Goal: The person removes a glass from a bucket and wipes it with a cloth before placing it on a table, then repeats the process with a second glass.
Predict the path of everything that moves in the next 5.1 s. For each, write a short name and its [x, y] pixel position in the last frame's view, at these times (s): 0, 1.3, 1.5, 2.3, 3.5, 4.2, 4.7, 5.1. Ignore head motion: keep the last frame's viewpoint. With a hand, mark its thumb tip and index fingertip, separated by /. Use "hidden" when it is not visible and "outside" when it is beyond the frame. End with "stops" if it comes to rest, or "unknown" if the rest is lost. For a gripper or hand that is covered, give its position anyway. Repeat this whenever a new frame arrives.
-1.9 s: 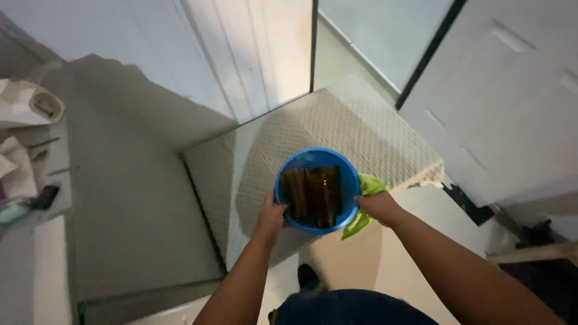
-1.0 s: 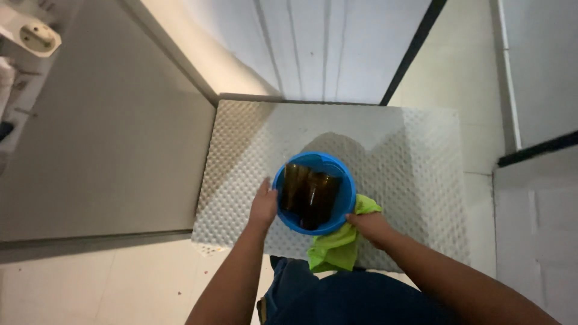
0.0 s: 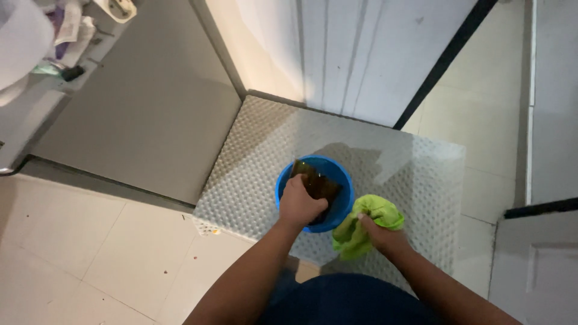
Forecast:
lime green cloth: [367, 224] [258, 165] [283, 156] [315, 147] [314, 152] [282, 170] [308, 151] [305, 154]
amber drinking glass: [312, 187] [256, 149] [261, 145] [282, 138] [293, 131] [314, 137] [293, 138] [296, 138]
left hand: [324, 201]/[304, 177] [240, 127]/[255, 126] [240, 128]/[264, 122] [267, 125]/[287, 109] [274, 121]/[295, 103] [288, 142]/[317, 140] [276, 139]/[300, 128] [282, 136]/[292, 131]
right hand: [360, 217]/[358, 214] [236, 185]/[245, 148] [255, 167]/[257, 143] [290, 155]/[295, 128] [293, 139]/[297, 119] [314, 135]/[300, 120] [294, 149]/[294, 136] [304, 141]/[303, 127]

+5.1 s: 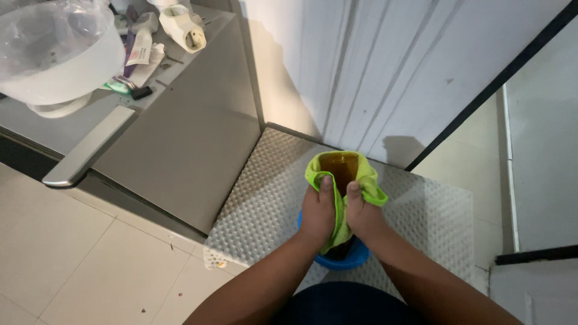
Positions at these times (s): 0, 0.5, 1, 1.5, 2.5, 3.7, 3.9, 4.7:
lime green cloth: [348, 195] [340, 203] [343, 198] [342, 211] [375, 193] [353, 205] [342, 218] [344, 213]
amber drinking glass: [340, 179] [339, 178] [345, 180] [350, 183] [343, 178] [312, 185] [314, 188] [323, 189]
left hand: [327, 177]/[331, 172] [337, 180]/[343, 169] [323, 173]/[331, 184] [314, 163]/[321, 186] [335, 181]/[352, 176] [295, 169]/[299, 171] [290, 166]/[301, 168] [302, 164]/[309, 165]
right hand: [352, 183]/[345, 169] [353, 183]/[342, 176] [348, 191]/[343, 178] [340, 190]/[339, 186] [346, 192]/[359, 171] [335, 228]/[333, 208] [339, 244]/[327, 215] [327, 230]/[320, 198]

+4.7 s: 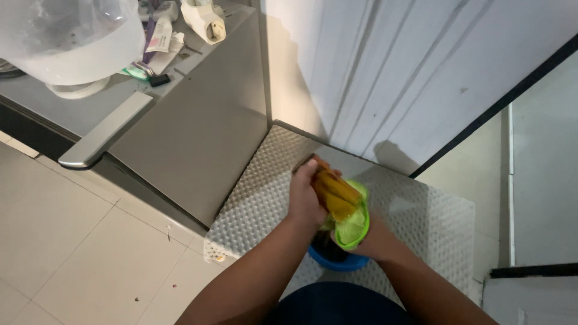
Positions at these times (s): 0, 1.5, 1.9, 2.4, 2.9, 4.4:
lime green cloth: [349, 215] [331, 246] [344, 212] [376, 211] [349, 175] [345, 203]
amber drinking glass: [331, 189] [326, 185] [329, 186] [309, 178] [333, 196] [328, 167]
left hand: [312, 163]/[319, 164] [304, 157]/[321, 153] [309, 158]/[313, 161] [282, 153]/[304, 154] [310, 166]/[333, 164] [312, 162]/[340, 166]
right hand: [331, 230]/[326, 198] [343, 224]/[317, 197] [326, 217]/[325, 199] [389, 211]/[373, 188] [330, 236]/[331, 184] [323, 216]/[326, 192]

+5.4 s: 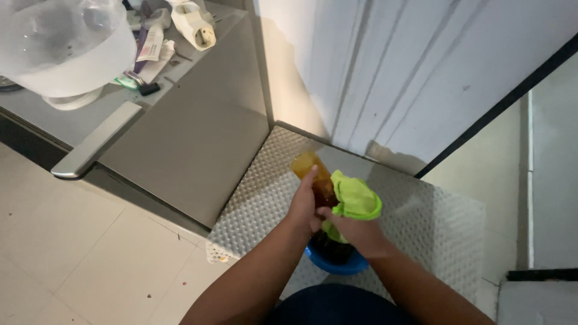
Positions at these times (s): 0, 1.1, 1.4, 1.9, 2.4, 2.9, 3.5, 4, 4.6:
lime green cloth: [353, 200] [351, 172] [382, 194] [393, 219] [395, 223] [380, 229] [372, 203] [357, 200] [366, 207]
amber drinking glass: [315, 179] [303, 156] [294, 155] [295, 157] [290, 155] stops
amber drinking glass: hidden [326, 220] [326, 220] [326, 220] [330, 213] [343, 217] [365, 205] [341, 179] [348, 182]
left hand: [315, 167]/[334, 174] [315, 168]/[302, 150] [305, 166]/[300, 160] [305, 168]/[297, 160] [338, 227]/[319, 200] [341, 231]/[323, 207] [355, 204]/[351, 190] [335, 172]/[354, 178] [344, 174]/[364, 179]
right hand: [321, 210]/[334, 185] [338, 173]/[345, 165] [365, 191]/[372, 185] [374, 214]/[382, 209] [375, 219]/[382, 212] [365, 235]/[370, 223] [356, 210]/[348, 197] [332, 209]/[345, 186] [345, 208]/[349, 194]

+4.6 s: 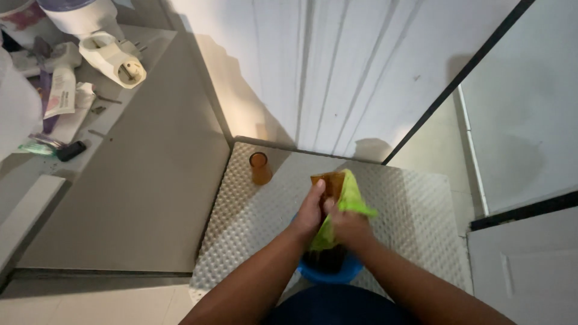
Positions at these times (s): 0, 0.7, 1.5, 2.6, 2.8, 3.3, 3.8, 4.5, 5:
lime green cloth: [348, 204] [343, 197] [345, 201] [349, 195] [353, 198] [346, 207] [359, 206] [348, 206] [367, 200]
amber drinking glass: [329, 192] [369, 212] [359, 200] [338, 196] [339, 196] [349, 195] [342, 204] [314, 197] [301, 199]
left hand: [320, 179]/[339, 178] [292, 189]/[309, 193] [335, 190]/[336, 178] [321, 177]/[336, 176] [314, 177]/[330, 178] [341, 192]/[338, 175] [315, 180]/[314, 189] [302, 173]/[322, 172] [273, 172]/[311, 179]
right hand: [328, 210]/[329, 195] [374, 202]/[358, 180] [353, 199]/[352, 178] [343, 198]/[338, 185] [340, 210]/[339, 192] [356, 190]/[346, 179] [334, 210]/[339, 191] [325, 221]/[325, 198] [382, 183]/[375, 176]

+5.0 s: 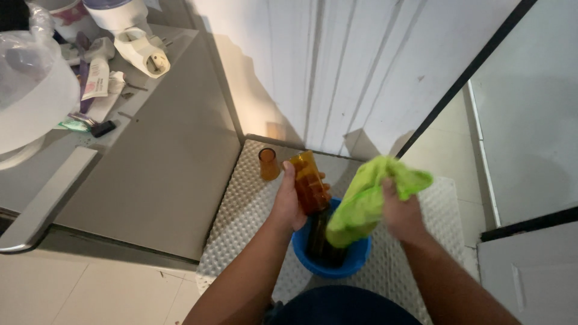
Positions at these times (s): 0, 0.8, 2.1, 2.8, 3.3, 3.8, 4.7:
lime green cloth: [372, 196] [357, 204] [346, 215] [338, 236] [342, 240] [344, 224] [352, 178]
amber drinking glass: [309, 183] [323, 217] [335, 190] [327, 191] [330, 188] [322, 187] [337, 209]
left hand: [283, 163]/[319, 173] [328, 201]/[339, 205] [324, 169]/[321, 165] [317, 170]/[321, 170] [319, 167]/[332, 169] [305, 163]/[315, 167] [323, 169]/[340, 175]
right hand: [387, 179]/[381, 173] [356, 222]/[342, 197] [344, 222]/[336, 210] [333, 219]/[329, 206] [342, 208]/[329, 202] [342, 216]/[334, 208] [340, 190]/[333, 190]

